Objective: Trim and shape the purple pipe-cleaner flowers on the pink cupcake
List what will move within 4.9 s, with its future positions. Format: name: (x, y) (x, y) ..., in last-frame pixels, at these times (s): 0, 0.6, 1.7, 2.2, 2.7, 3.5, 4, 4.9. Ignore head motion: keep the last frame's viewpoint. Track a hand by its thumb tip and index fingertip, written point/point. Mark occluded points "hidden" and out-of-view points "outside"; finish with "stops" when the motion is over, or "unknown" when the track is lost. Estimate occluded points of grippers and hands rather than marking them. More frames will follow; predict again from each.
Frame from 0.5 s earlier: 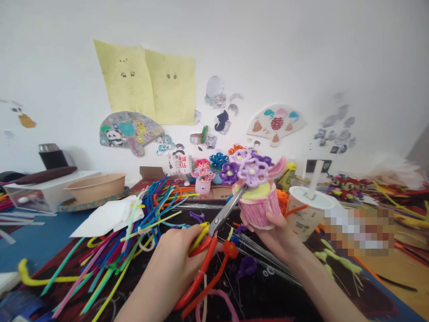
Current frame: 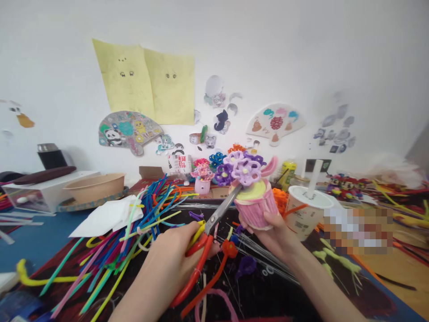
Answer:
right hand: (261, 213)/(246, 201) (263, 210)/(246, 198) (264, 211)/(250, 198) (259, 213)/(248, 196) (260, 213)/(248, 200) (257, 215)/(247, 198) (258, 212)/(246, 201) (256, 214)/(248, 192)

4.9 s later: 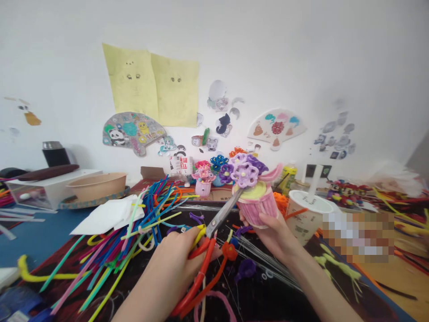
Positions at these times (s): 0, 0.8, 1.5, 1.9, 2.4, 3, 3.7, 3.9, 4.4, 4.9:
scissors with red and yellow handles: (210, 232) (212, 235) (212, 235) (208, 230) (201, 235) (201, 240) (206, 237) (206, 235) (207, 235) (208, 240)
pink pipe-cleaner cupcake with purple flowers: (253, 191) (252, 191) (252, 189) (253, 189) (251, 196) (249, 199) (254, 194) (254, 190) (257, 186) (256, 195)
left hand: (215, 249)/(197, 258) (218, 249)/(207, 266) (218, 250)/(210, 265) (214, 246)/(198, 254) (208, 250)/(187, 261) (207, 259)/(184, 269) (208, 251)/(184, 266) (210, 247)/(187, 264) (212, 251)/(201, 255) (215, 261)/(194, 267)
right hand: (257, 216)/(249, 194) (254, 216)/(249, 196) (256, 213)/(247, 202) (269, 200)/(254, 197) (271, 192)/(254, 198) (270, 195)/(255, 200) (274, 191)/(256, 193) (273, 190)/(255, 193) (275, 196)/(263, 186) (278, 198)/(264, 189)

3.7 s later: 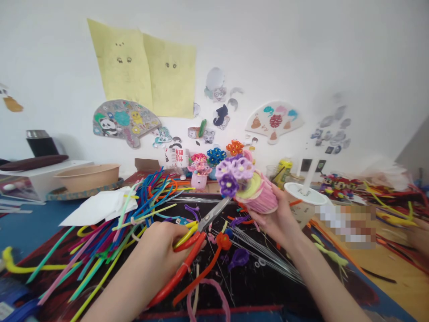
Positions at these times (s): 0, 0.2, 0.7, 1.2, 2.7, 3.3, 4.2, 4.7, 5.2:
scissors with red and yellow handles: (199, 228) (199, 226) (201, 226) (201, 231) (204, 222) (191, 222) (193, 225) (187, 226) (197, 231)
pink pipe-cleaner cupcake with purple flowers: (249, 185) (249, 181) (252, 177) (251, 187) (261, 173) (267, 177) (257, 183) (257, 174) (251, 178)
left hand: (201, 241)/(176, 257) (203, 238)/(179, 254) (205, 241)/(194, 245) (208, 251)/(186, 257) (202, 239)/(196, 237) (193, 234)/(188, 240) (190, 237)/(186, 240) (189, 240)/(181, 245) (197, 247)/(191, 257)
right hand: (269, 182)/(251, 185) (268, 181)/(250, 185) (270, 187)/(259, 178) (272, 189)/(259, 180) (277, 191)/(263, 173) (275, 184)/(254, 191) (273, 186)/(236, 208) (272, 180)/(249, 187) (277, 187)/(259, 173)

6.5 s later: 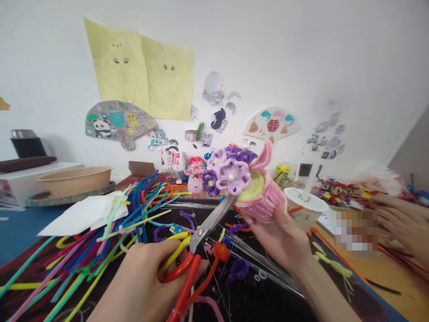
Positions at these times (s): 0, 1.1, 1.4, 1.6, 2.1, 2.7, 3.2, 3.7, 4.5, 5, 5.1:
scissors with red and yellow handles: (194, 245) (198, 248) (197, 252) (196, 252) (198, 253) (200, 253) (199, 254) (198, 249) (200, 256) (202, 261) (202, 260)
pink pipe-cleaner cupcake with purple flowers: (249, 185) (250, 200) (251, 204) (255, 206) (259, 208) (262, 208) (259, 209) (262, 207) (261, 209) stops
left hand: (203, 259)/(182, 285) (197, 265)/(179, 294) (203, 271)/(186, 290) (204, 271)/(189, 282) unknown
right hand: (276, 202)/(259, 178) (247, 211)/(245, 192) (249, 210)/(247, 194) (253, 211)/(248, 195) (256, 215)/(253, 197) (257, 218)/(258, 202) (256, 220)/(258, 207) (257, 214)/(257, 200) (255, 219)/(253, 202) stops

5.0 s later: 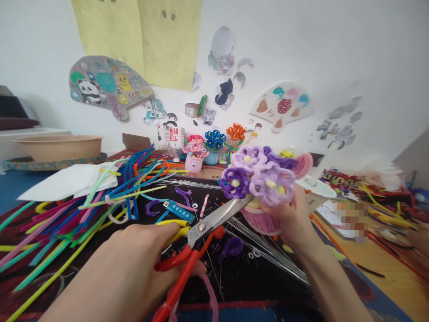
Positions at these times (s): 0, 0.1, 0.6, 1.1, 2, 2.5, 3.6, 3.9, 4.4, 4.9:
scissors with red and yellow handles: (193, 237) (193, 237) (193, 234) (201, 233) (195, 233) (197, 239) (201, 231) (202, 233) (200, 236) (200, 236)
pink pipe-cleaner cupcake with purple flowers: (264, 191) (264, 191) (263, 192) (260, 189) (259, 193) (257, 196) (263, 192) (262, 191) (259, 195) (259, 194)
left hand: (190, 255)/(178, 267) (186, 256)/(179, 266) (180, 252)/(176, 259) (197, 249)/(173, 277) (188, 252)/(171, 268) (192, 255)/(178, 273) (201, 247)/(184, 246) (202, 250)/(183, 253) (195, 253)/(179, 256) (182, 252)/(177, 249)
right hand: (257, 201)/(257, 182) (256, 201)/(256, 182) (255, 198)/(258, 178) (258, 192)/(253, 177) (260, 196)/(248, 183) (255, 198)/(246, 184) (262, 196)/(250, 180) (260, 200)/(255, 181) (253, 204)/(253, 185) (250, 204)/(251, 185)

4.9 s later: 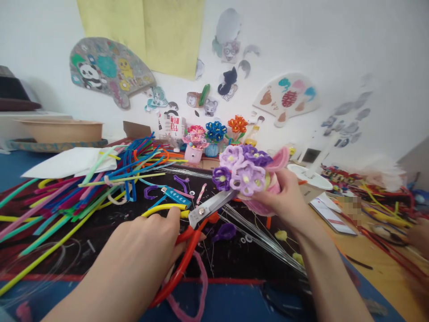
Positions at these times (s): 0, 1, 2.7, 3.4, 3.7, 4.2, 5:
pink pipe-cleaner cupcake with purple flowers: (253, 181) (262, 177) (256, 179) (259, 179) (259, 175) (257, 175) (250, 178)
left hand: (175, 232)/(172, 230) (207, 242)/(177, 261) (191, 231)/(175, 246) unknown
right hand: (243, 189)/(246, 172) (267, 177)/(251, 170) (253, 180)/(250, 172) (259, 177)/(245, 169) (259, 179)/(248, 165) (257, 186)/(251, 169) (251, 185)/(249, 176)

